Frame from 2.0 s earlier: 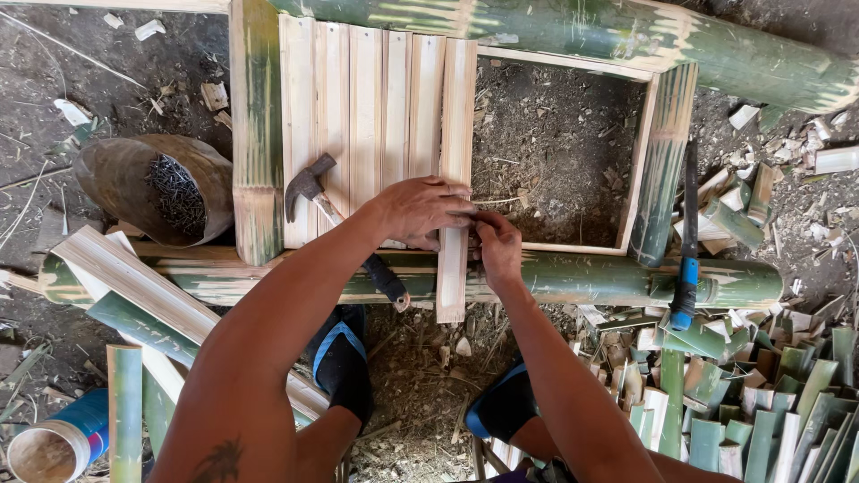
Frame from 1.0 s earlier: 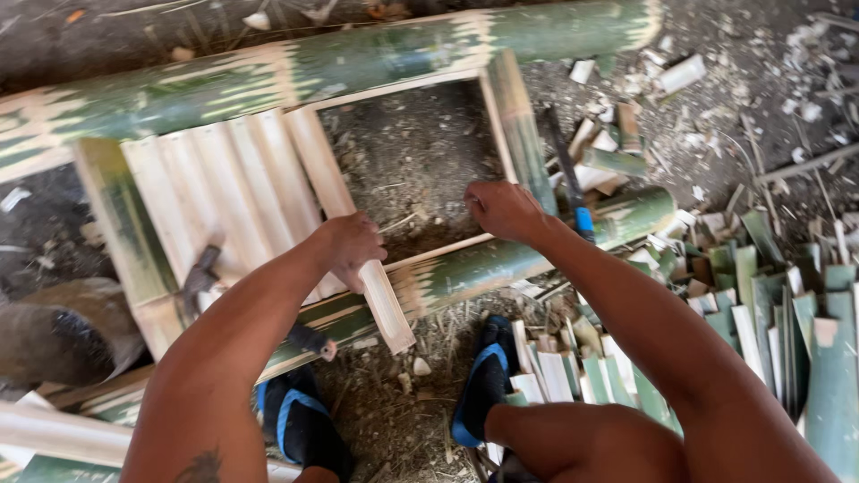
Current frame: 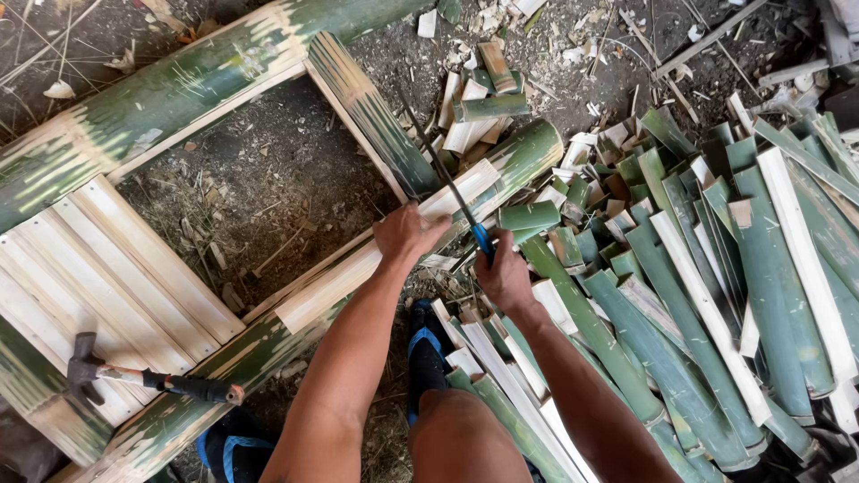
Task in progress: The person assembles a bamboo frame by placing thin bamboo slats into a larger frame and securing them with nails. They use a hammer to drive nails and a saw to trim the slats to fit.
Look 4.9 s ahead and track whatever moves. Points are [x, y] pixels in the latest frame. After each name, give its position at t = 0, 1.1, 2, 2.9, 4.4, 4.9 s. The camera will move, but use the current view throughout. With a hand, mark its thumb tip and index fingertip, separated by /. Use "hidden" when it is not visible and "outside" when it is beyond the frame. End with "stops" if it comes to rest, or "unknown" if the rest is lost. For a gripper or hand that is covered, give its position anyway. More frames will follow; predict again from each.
pale bamboo slat: [389, 247] [464, 201] [465, 207] [460, 186] [199, 230] [200, 257]
blue-handled saw: [464, 211] [482, 179] [474, 173] [482, 158] [419, 174] [419, 174]
left hand: [450, 218]/[418, 225] [438, 277]/[435, 261] [439, 286]/[440, 275] [425, 272]/[423, 255] [202, 302]/[195, 284] [175, 381]/[172, 369]
right hand: [481, 249]/[490, 234] [487, 222]/[494, 223] [487, 213]/[500, 215] [486, 198]/[502, 186] [235, 298]/[242, 286] [229, 306]/[235, 281]

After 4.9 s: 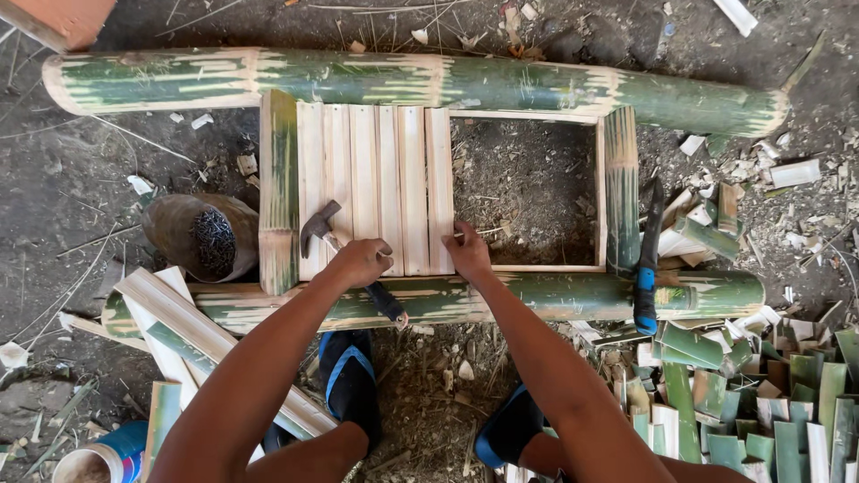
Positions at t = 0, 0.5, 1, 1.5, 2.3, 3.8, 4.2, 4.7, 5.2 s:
pale bamboo slat: [440, 190] [439, 188] [462, 204] [444, 188] [436, 172] stops
claw hammer: [349, 260] [349, 260] [349, 260] [349, 260] [367, 246] [434, 245] [487, 285] [476, 290] [484, 295]
left hand: [390, 262]/[386, 252] [384, 246]/[394, 225] [424, 215]/[435, 201] [429, 223]/[422, 210] [338, 205]/[339, 196] [335, 212]/[341, 207] [433, 257]/[434, 255] [432, 257]/[433, 257] [417, 241]/[443, 228]
right hand: [446, 238]/[456, 225] [446, 232]/[452, 218] [510, 216]/[514, 202] [452, 239]/[454, 229] [374, 260]/[382, 240] [431, 268]/[440, 254] [487, 305]/[491, 303] [480, 309]/[481, 311] [483, 306]/[483, 289]

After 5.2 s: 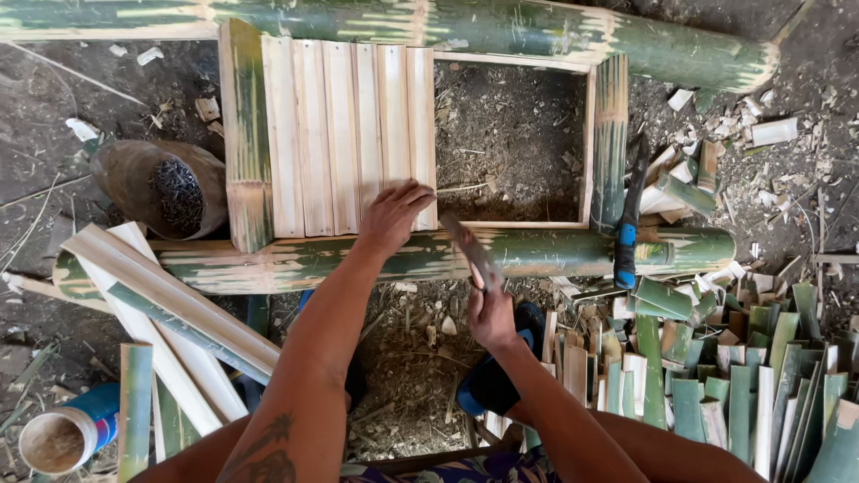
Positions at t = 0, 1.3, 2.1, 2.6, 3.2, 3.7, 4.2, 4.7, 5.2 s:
claw hammer: [475, 266] [411, 225] [303, 221] [336, 208] [426, 179] [471, 122] [471, 116] [468, 63] [458, 63]
small metal nail: hidden hidden hidden [173, 121] [357, 116] [442, 132] [430, 112] [419, 26] [422, 30]
left hand: [405, 209]/[433, 194] [322, 186]/[330, 170] [200, 199]/[201, 195] [193, 142]/[187, 130] [361, 116]/[358, 109] [445, 137]/[439, 131] [434, 117]/[431, 116] [421, 38]/[415, 33] [422, 40]/[415, 35]
right hand: [476, 278]/[476, 261] [414, 245]/[422, 241] [317, 238]/[332, 242] [341, 227]/[345, 237] [420, 196]/[417, 212] [455, 138]/[454, 153] [457, 132]/[457, 152] [473, 94]/[472, 103] [465, 89]/[465, 99]

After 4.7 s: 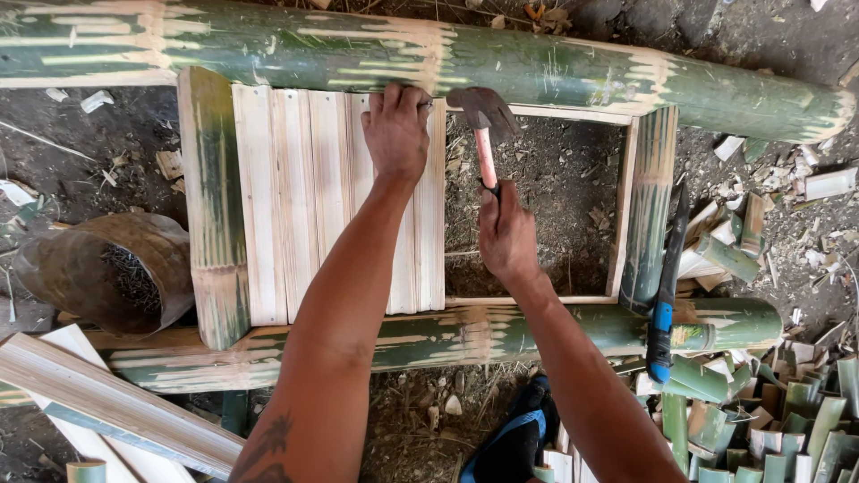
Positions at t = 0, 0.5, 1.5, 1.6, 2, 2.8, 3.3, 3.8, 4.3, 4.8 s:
claw hammer: [489, 174] [475, 164] [466, 159] [465, 152] [482, 157] [386, 273] [384, 309] stops
pale bamboo slat: [134, 405] [134, 405] [134, 405] [134, 405] [134, 405] [134, 405] [134, 405] [134, 405] [183, 471] [201, 434]
yellow-green bamboo strip: [87, 474] [87, 474] [87, 474] [87, 474] [87, 474] hidden hidden outside [106, 479] [106, 479]
left hand: [430, 110]/[423, 105] [431, 110]/[423, 105] [451, 212]/[429, 154] [451, 212]/[430, 153] [447, 213]/[427, 154] [247, 281]/[239, 256] [128, 463]/[125, 451] outside [128, 482]/[128, 466] [158, 403]/[129, 401]
right hand: [492, 197]/[488, 199] [481, 179]/[480, 186] [480, 185]/[480, 182] [474, 177]/[472, 179] [481, 176]/[478, 176] [394, 311]/[406, 283] [259, 482]/[250, 455] outside outside [292, 478]/[284, 458]

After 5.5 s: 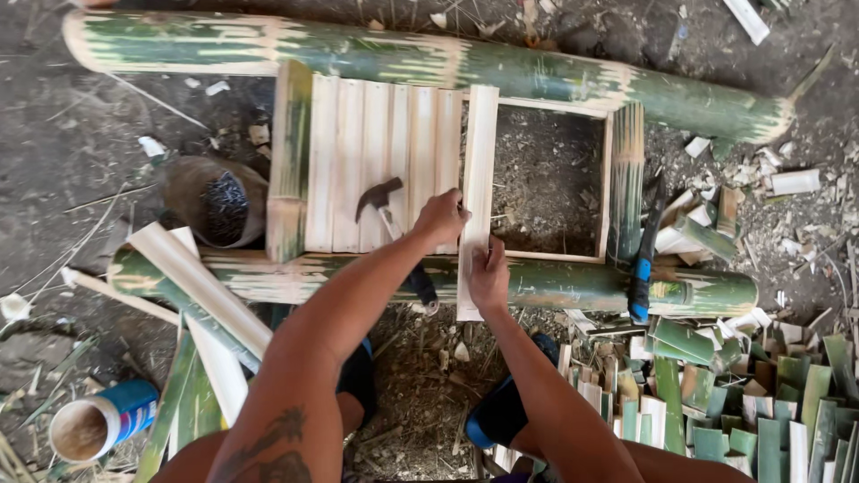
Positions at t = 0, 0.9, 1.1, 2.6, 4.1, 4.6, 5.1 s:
blue-handled saw: [647, 247] [647, 247] [647, 247] [647, 247] [644, 305] [646, 305] [685, 283]
pale bamboo slat: [476, 201] [476, 190] [475, 187] [477, 187] [569, 287] [588, 287] [610, 320]
left hand: [468, 210]/[457, 202] [467, 200]/[458, 190] [460, 211]/[474, 188] [461, 248]/[489, 219] [637, 312]/[613, 270] [569, 304]/[574, 261] [585, 341]/[568, 334]
right hand: [478, 249]/[485, 237] [478, 231]/[479, 230] [476, 229]/[477, 225] [508, 214]/[501, 208] [642, 346]/[656, 339] [641, 342]/[647, 346] [665, 330]/[669, 337]

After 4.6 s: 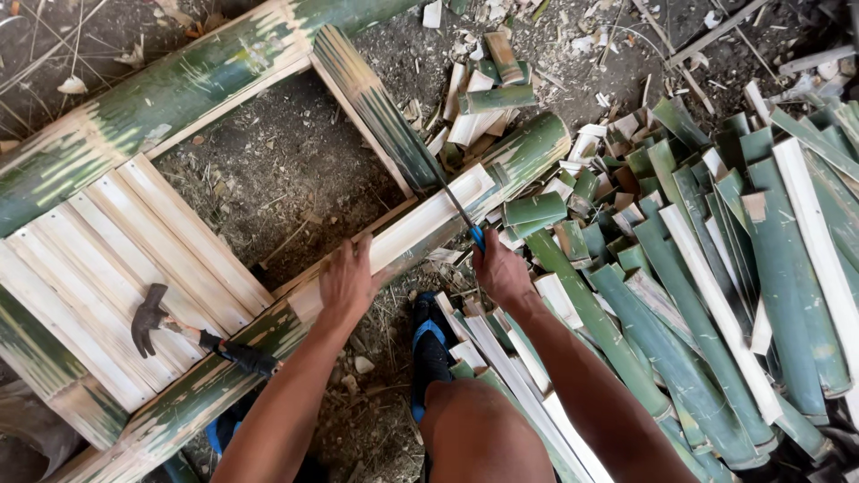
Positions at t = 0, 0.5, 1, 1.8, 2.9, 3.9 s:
blue-handled saw: [459, 208] [467, 166] [476, 155] [479, 165] [471, 162] [454, 163]
pale bamboo slat: [392, 241] [442, 246] [452, 201] [460, 197] [447, 204] [241, 273]
left hand: [393, 267]/[365, 227] [438, 280]/[428, 281] [429, 279]/[422, 266] [429, 280]/[418, 291] [423, 280]/[411, 285] [204, 298]/[222, 248]
right hand: [476, 245]/[485, 242] [482, 221]/[492, 222] [485, 211]/[500, 199] [487, 211]/[503, 207] [482, 211]/[498, 207] [306, 299]/[311, 277]

